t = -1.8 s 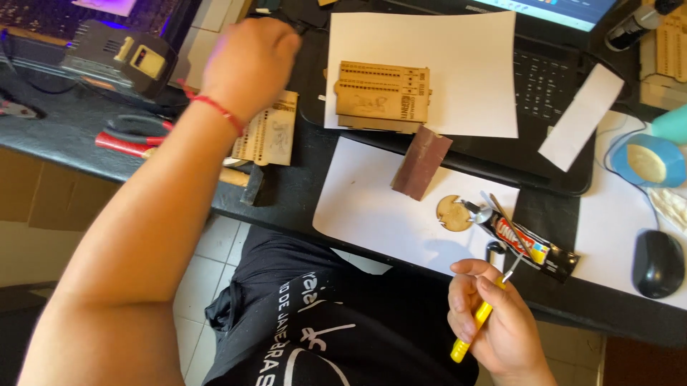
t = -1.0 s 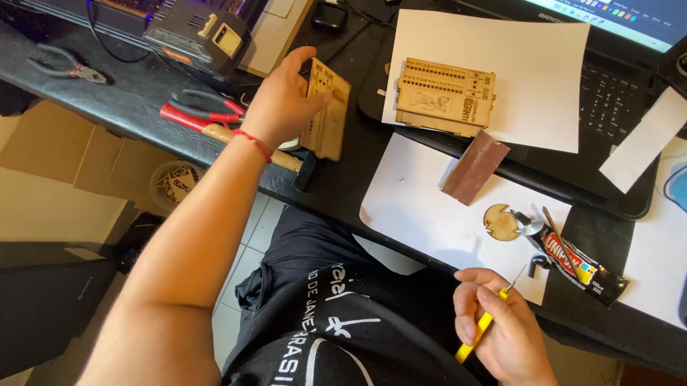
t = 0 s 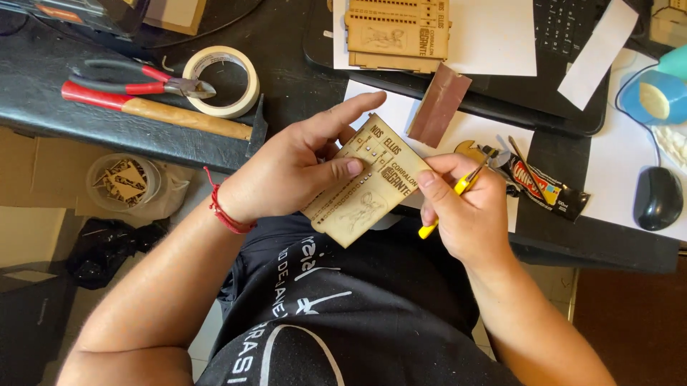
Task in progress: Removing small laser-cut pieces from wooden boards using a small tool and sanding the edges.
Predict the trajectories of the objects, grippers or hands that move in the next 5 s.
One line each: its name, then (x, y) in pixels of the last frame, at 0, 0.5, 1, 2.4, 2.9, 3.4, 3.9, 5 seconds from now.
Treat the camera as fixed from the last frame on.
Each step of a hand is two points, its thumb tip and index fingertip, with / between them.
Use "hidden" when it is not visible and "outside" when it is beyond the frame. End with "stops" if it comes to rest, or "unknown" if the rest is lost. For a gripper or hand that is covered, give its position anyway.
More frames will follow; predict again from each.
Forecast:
perforated engraved wooden board: (367, 180) (389, 153) (382, 153) (361, 147) stops
yellow utility knife: (451, 196) (462, 198) (455, 210) hidden hidden (396, 158) hidden (377, 170)
left hand: (362, 165)/(380, 99) (333, 168)/(342, 144) (340, 169)/(348, 156) (339, 111)/(341, 118) stops
right hand: (424, 172)/(413, 171) (453, 164)/(450, 162) (454, 174)/(446, 169) (410, 192)/(404, 176) (415, 187)/(405, 171) (416, 171)/(406, 156) (404, 183)/(392, 166) (406, 180)/(390, 166)

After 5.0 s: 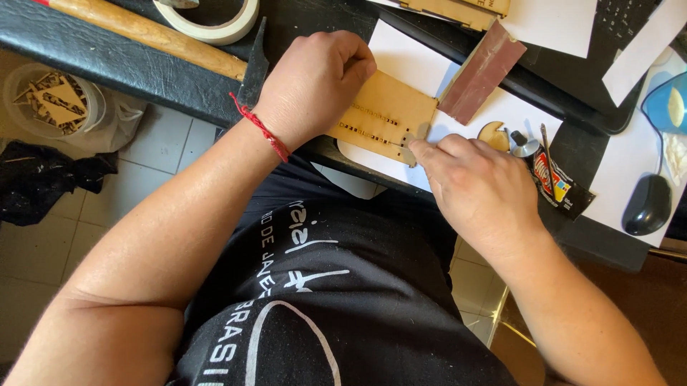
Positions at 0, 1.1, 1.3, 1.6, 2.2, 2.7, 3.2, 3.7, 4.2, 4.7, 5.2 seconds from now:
yellow utility knife: (399, 145) hidden hidden hidden (396, 122) (455, 154) (506, 156) (446, 168) (439, 169) (445, 169) (438, 170)
right hand: (432, 162)/(415, 143) (428, 155)/(412, 131) (429, 153)/(412, 130) (422, 137)/(410, 117) (423, 136)/(410, 119) (454, 132)/(441, 116) (469, 126)/(459, 120) (411, 142)/(406, 127) (403, 144)/(398, 129) stops

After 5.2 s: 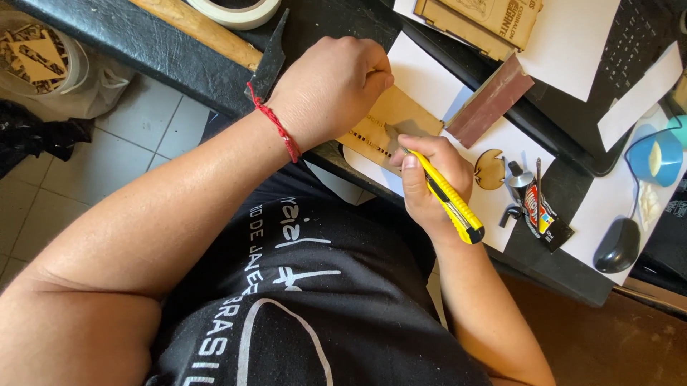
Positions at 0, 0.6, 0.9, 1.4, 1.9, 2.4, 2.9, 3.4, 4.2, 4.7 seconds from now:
perforated engraved wooden board: (392, 124) (392, 125) (392, 123) (390, 122) (391, 121) (390, 117) (389, 114) (385, 109) (384, 109) (388, 121)
yellow utility knife: (442, 191) (443, 189) (441, 187) (435, 187) (436, 186) (435, 182) (430, 180) (431, 178) (430, 175) (453, 179)
left hand: (383, 73)/(377, 85) (385, 73)/(379, 84) (385, 72)/(378, 84) (384, 74)/(377, 85) (385, 74)/(377, 86) (384, 71)/(364, 88) (385, 70)/(362, 88) (371, 62)/(364, 82) (365, 68)/(369, 86) (368, 60)/(359, 80)
right hand: (409, 156)/(404, 140) (409, 155)/(403, 139) (409, 154)/(403, 139) (402, 152)/(398, 134) (401, 153)/(396, 136) (401, 150)/(394, 133) (394, 149)/(389, 129) (394, 150)/(386, 128) (390, 146)/(381, 125) (417, 158)/(401, 146)

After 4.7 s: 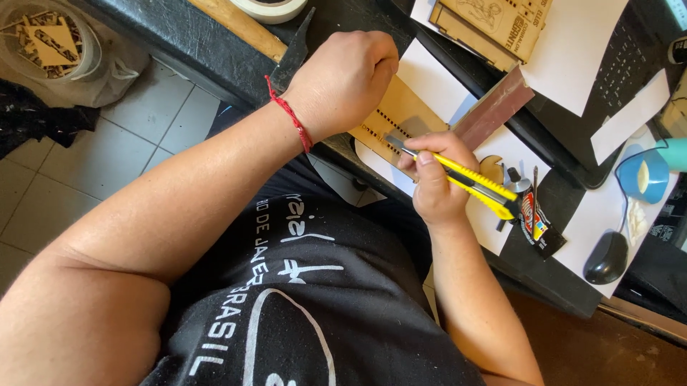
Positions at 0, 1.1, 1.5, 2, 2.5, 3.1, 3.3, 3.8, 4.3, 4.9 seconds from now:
perforated engraved wooden board: (397, 118) (397, 119) (398, 121) (400, 112) (398, 111) (400, 110) (399, 110) (399, 109) (393, 110) (394, 104)
yellow utility knife: (456, 175) (455, 182) (454, 186) (442, 174) (434, 176) (427, 174) (425, 174) (424, 173) (445, 163) (436, 164)
right hand: (424, 152)/(408, 142) (421, 155)/(406, 145) (420, 158)/(407, 148) (409, 146)/(396, 134) (400, 148)/(388, 132) (392, 147)/(382, 131) (389, 148)/(380, 131) (389, 147)/(379, 130) (412, 134)/(402, 118) (404, 133)/(395, 116)

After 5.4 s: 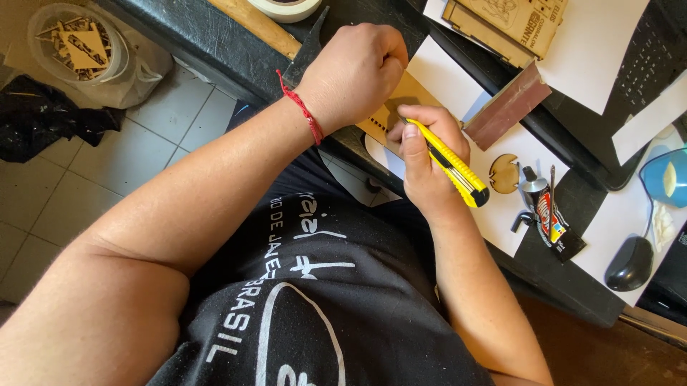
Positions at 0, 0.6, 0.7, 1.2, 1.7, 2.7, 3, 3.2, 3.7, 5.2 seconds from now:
perforated engraved wooden board: (405, 100) (404, 100) (404, 100) (402, 101) (402, 101) (404, 119) (411, 119) (413, 118) (406, 118) (398, 116)
yellow utility knife: (445, 160) (445, 160) (445, 160) (442, 161) (446, 159) (481, 163) (495, 162) (498, 159) (473, 131) (466, 131)
left hand: (385, 61)/(393, 77) (387, 61)/(393, 78) (387, 61)/(393, 78) (387, 62)/(393, 79) (388, 60)/(395, 75) (389, 61)/(397, 75) (386, 95)/(415, 64) (383, 116)/(424, 61) (384, 154)/(411, 55) (380, 160)/(411, 58)
right hand: (413, 128)/(404, 111) (411, 128)/(403, 111) (412, 129)/(403, 111) (409, 129)/(401, 113) (412, 128)/(403, 112) (462, 131)/(452, 120) (483, 128)/(472, 114) (483, 125)/(472, 112) (425, 115)/(417, 100) (421, 110)/(414, 102)

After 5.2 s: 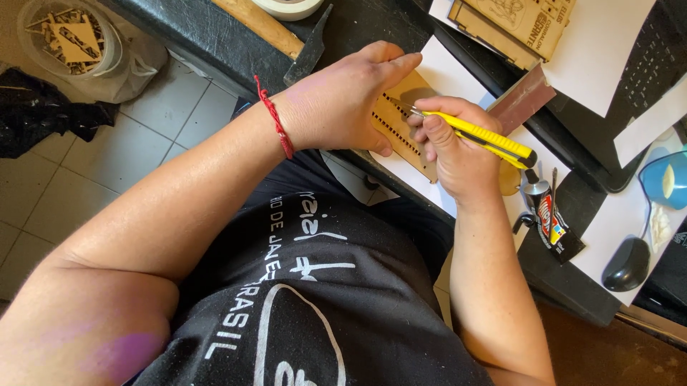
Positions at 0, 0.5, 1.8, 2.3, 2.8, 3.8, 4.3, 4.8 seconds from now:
perforated engraved wooden board: (404, 118) (402, 117) (403, 119) (402, 118) (402, 117) (447, 122) (454, 114) (450, 132)
yellow utility knife: (472, 134) (471, 135) (484, 142) (478, 144) (466, 156) (526, 212) (510, 217) (556, 236)
left hand: (385, 162)/(417, 58) (380, 159)/(416, 57) (382, 157)/(418, 57) (382, 157)/(419, 58) (384, 156)/(418, 57) (405, 158)/(428, 47) (406, 146)/(432, 29) (432, 126)/(420, 88)
right hand: (428, 113)/(420, 103) (424, 112)/(416, 105) (443, 112)/(428, 109) (427, 113)/(416, 108) (420, 123)/(415, 114) (504, 168)/(511, 162) (487, 164)/(500, 173) (512, 187)/(500, 186)

